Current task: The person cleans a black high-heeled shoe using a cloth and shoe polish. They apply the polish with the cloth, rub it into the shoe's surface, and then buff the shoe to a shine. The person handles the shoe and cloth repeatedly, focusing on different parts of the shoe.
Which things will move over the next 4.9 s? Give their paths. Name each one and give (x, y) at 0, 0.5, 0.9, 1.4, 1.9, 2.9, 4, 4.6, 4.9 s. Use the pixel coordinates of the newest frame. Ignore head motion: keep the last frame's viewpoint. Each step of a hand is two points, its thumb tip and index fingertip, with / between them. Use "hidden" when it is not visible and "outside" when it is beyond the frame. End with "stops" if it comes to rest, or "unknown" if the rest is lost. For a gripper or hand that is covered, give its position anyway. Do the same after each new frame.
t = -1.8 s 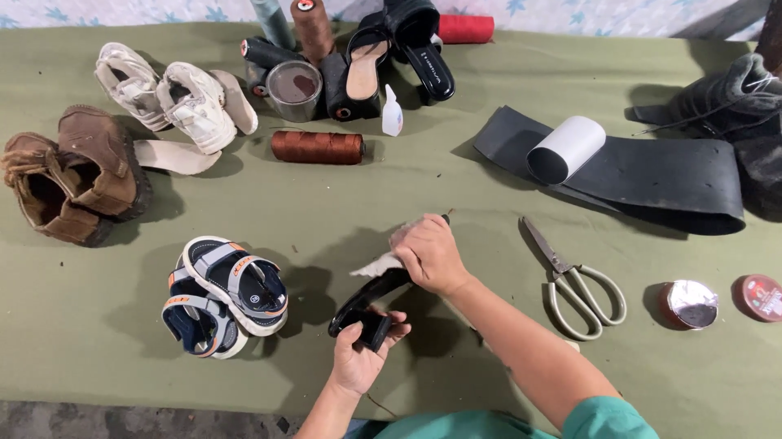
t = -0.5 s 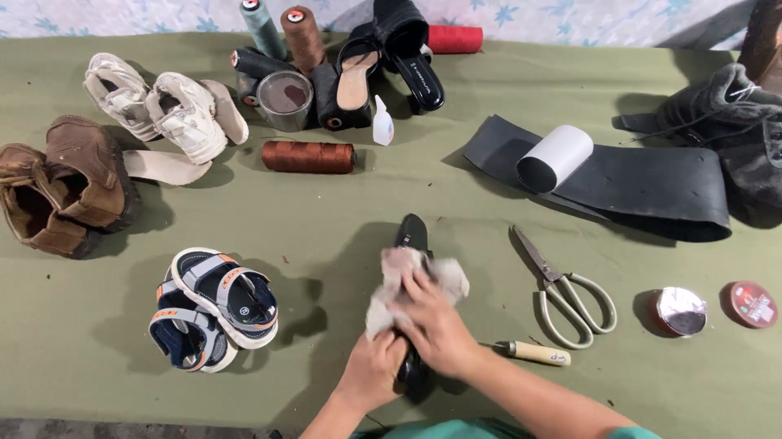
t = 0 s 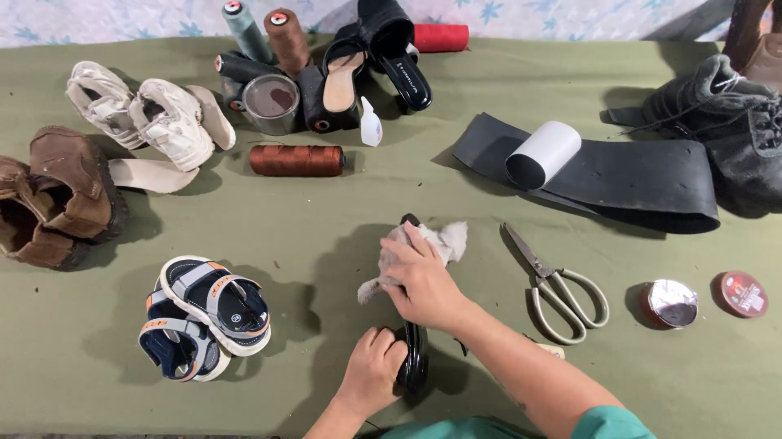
black high-heeled sandal: (411, 317) (430, 300) (420, 292) (420, 291) (416, 293) (404, 267) (389, 265) (380, 271) (384, 273)
stained polishing cloth: (413, 250) (433, 234) (460, 201) (415, 263) (424, 277) (410, 307) (378, 268) (366, 278) (376, 335)
left hand: (392, 358)/(393, 362) (442, 395)/(402, 313) (407, 351)/(391, 318) (407, 345)/(395, 312) (416, 350)/(387, 309) (384, 330)/(372, 303) (377, 336)/(375, 308) (391, 332)/(359, 299) (375, 331)/(360, 300)
right hand: (389, 283)/(391, 286) (440, 251)/(434, 241) (477, 224)/(468, 226) (428, 264)/(419, 256) (442, 288)/(427, 274) (387, 365)/(395, 302) (368, 299)/(385, 251) (370, 292)/(366, 271) (390, 354)/(372, 350)

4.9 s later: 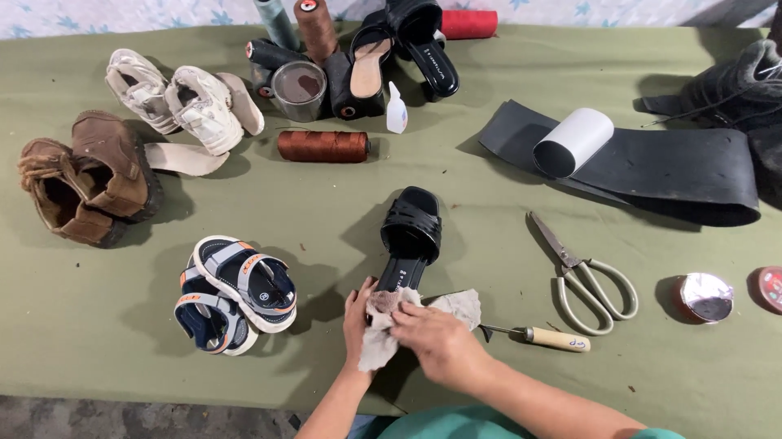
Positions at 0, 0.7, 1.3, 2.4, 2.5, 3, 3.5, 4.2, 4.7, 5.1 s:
black high-heeled sandal: (404, 259) (422, 265) (422, 266) (427, 261) (422, 262) (426, 259) (425, 256) (425, 263) (425, 262) (384, 265)
stained polishing cloth: (397, 317) (464, 257) (426, 244) (411, 261) (407, 262) (426, 270) (432, 275) (439, 318) (437, 300) (468, 267)
left hand: (394, 315)/(379, 285) (438, 327)/(420, 293) (434, 325)/(425, 292) (437, 328)/(418, 295) (434, 328)/(412, 288) (447, 337)/(417, 294) (445, 339)/(421, 297) (427, 324)/(420, 296) (440, 338)/(415, 292) (371, 313)/(364, 286)
right hand: (410, 336)/(393, 332) (473, 244)/(465, 248) (373, 269)/(410, 249) (400, 282)/(396, 255) (397, 277)/(393, 252) (421, 284)/(421, 251) (423, 291)/(420, 259) (426, 365)/(414, 333) (432, 328)/(425, 297) (499, 251)/(484, 261)

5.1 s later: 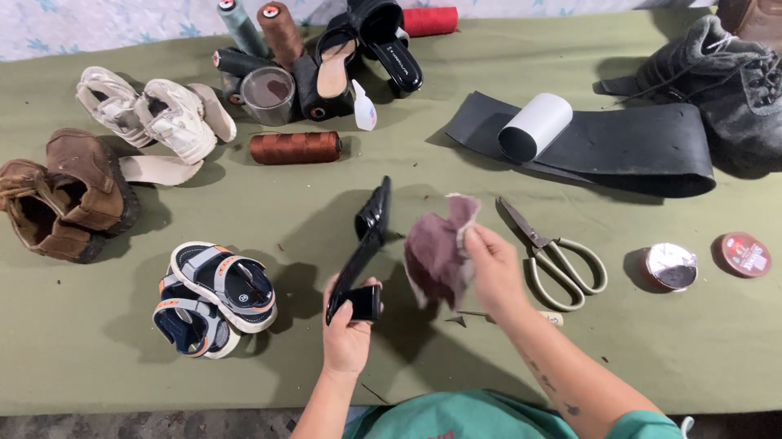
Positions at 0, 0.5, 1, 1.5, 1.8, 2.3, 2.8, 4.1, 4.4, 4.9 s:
black high-heeled sandal: (360, 256) (371, 270) (385, 258) (381, 256) (386, 258) (389, 263) (386, 270) (380, 259) (389, 263) (398, 260)
stained polishing cloth: (440, 251) (383, 238) (389, 268) (390, 252) (390, 259) (393, 257) (418, 264) (390, 264) (389, 300) (393, 304)
left hand: (350, 303)/(342, 278) (365, 305)/(362, 275) (369, 308)/(369, 285) (365, 304)/(363, 277) (370, 309)/(364, 282) (383, 314)/(372, 279) (378, 312)/(370, 280) (350, 313)/(365, 278) (360, 314)/(372, 277) (372, 300)/(371, 278)
right hand: (468, 233)/(456, 244) (386, 293)/(377, 253) (363, 343)/(358, 309) (375, 319)/(367, 271) (381, 331)/(365, 274) (378, 290)/(385, 277) (432, 249)/(424, 244) (383, 269)/(374, 273) (380, 317)/(383, 312) (378, 325)/(388, 324)

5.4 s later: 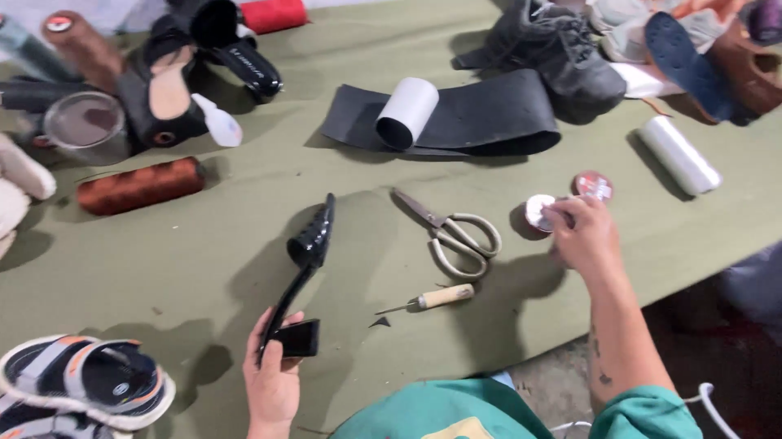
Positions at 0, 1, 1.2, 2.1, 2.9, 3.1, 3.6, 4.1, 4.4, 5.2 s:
black high-heeled sandal: (299, 280) (313, 279) (317, 282) (269, 282) (269, 280) (264, 288) (287, 295) (285, 291) (280, 283) (302, 292)
stained polishing cloth: (560, 232) (560, 229) (554, 247) (332, 308) (329, 282) (343, 303) (341, 339) (321, 357) (332, 345) (341, 312)
left hand: (275, 342)/(272, 313) (284, 328)/(289, 306) (299, 330)/(305, 308) (303, 315)/(294, 302) (303, 314)/(297, 301) (293, 318)/(291, 303) (287, 308)/(333, 305) (279, 311)/(327, 313) (283, 325)/(310, 315) (295, 328)/(323, 327)
right hand: (548, 214)/(551, 207) (551, 222)/(552, 219) (555, 209)/(544, 214) (319, 326)/(310, 318) (324, 297)/(309, 288) (344, 284)/(328, 276) (336, 354)/(330, 358) (327, 371)/(309, 371) (315, 343)/(313, 344) (325, 289)/(316, 286)

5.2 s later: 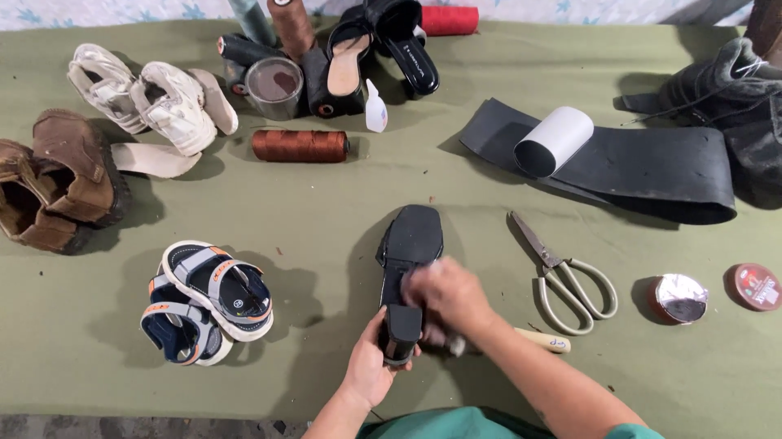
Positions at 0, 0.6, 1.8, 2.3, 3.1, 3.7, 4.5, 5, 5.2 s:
stained polishing cloth: (430, 311) (440, 316) (444, 323) (439, 333) (467, 318) (448, 324) (469, 287) (421, 255) (434, 226)
left hand: (387, 310)/(411, 319) (385, 313)/(414, 324) (373, 311)/(408, 324) (367, 310)/(408, 328) (361, 322)/(383, 316) (426, 356)/(409, 305) (391, 331)/(372, 311) (401, 335)/(382, 317) (409, 336)/(389, 312)
right hand: (423, 285)/(415, 278) (421, 280)/(410, 275) (428, 279)/(416, 256) (440, 296)/(412, 270) (477, 317)/(488, 267) (478, 316)/(474, 314) (498, 255)/(501, 263) (416, 265)/(417, 271) (437, 228)/(446, 202)

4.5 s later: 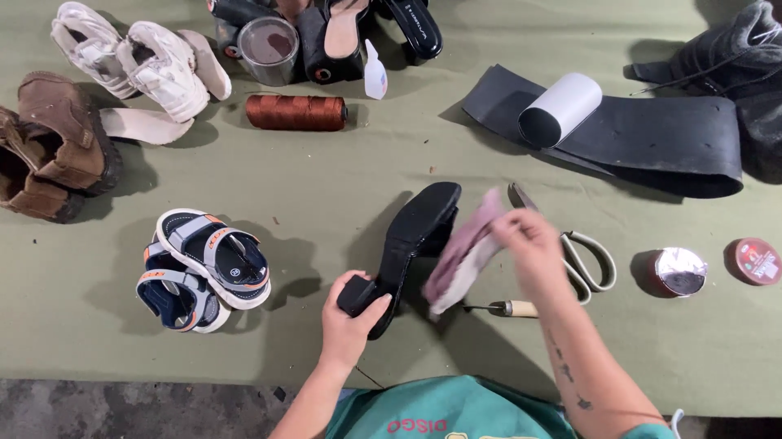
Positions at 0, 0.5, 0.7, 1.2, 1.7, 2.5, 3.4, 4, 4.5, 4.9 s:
black high-heeled sandal: (398, 256) (405, 259) (410, 255) (401, 246) (395, 247) (392, 242) (397, 243) (391, 244) (404, 250) (405, 238)
stained polishing cloth: (464, 256) (417, 223) (430, 195) (438, 225) (405, 249) (406, 260) (410, 262) (400, 278) (430, 271) (452, 256)
left hand: (385, 299)/(367, 279) (396, 303)/(377, 286) (404, 303)/(384, 281) (388, 296)/(375, 279) (371, 294)/(381, 273) (351, 269)/(361, 258) (340, 261)/(352, 256) (344, 287)/(333, 266) (397, 299)/(354, 263) (376, 279)/(377, 272)
right hand: (495, 224)/(497, 231) (411, 233)/(412, 239) (433, 197)/(443, 171) (445, 204)/(433, 193) (384, 263)/(373, 238) (397, 285)/(400, 250) (397, 287)/(402, 249) (394, 303)/(400, 262) (425, 277)/(431, 261) (471, 252)/(469, 237)

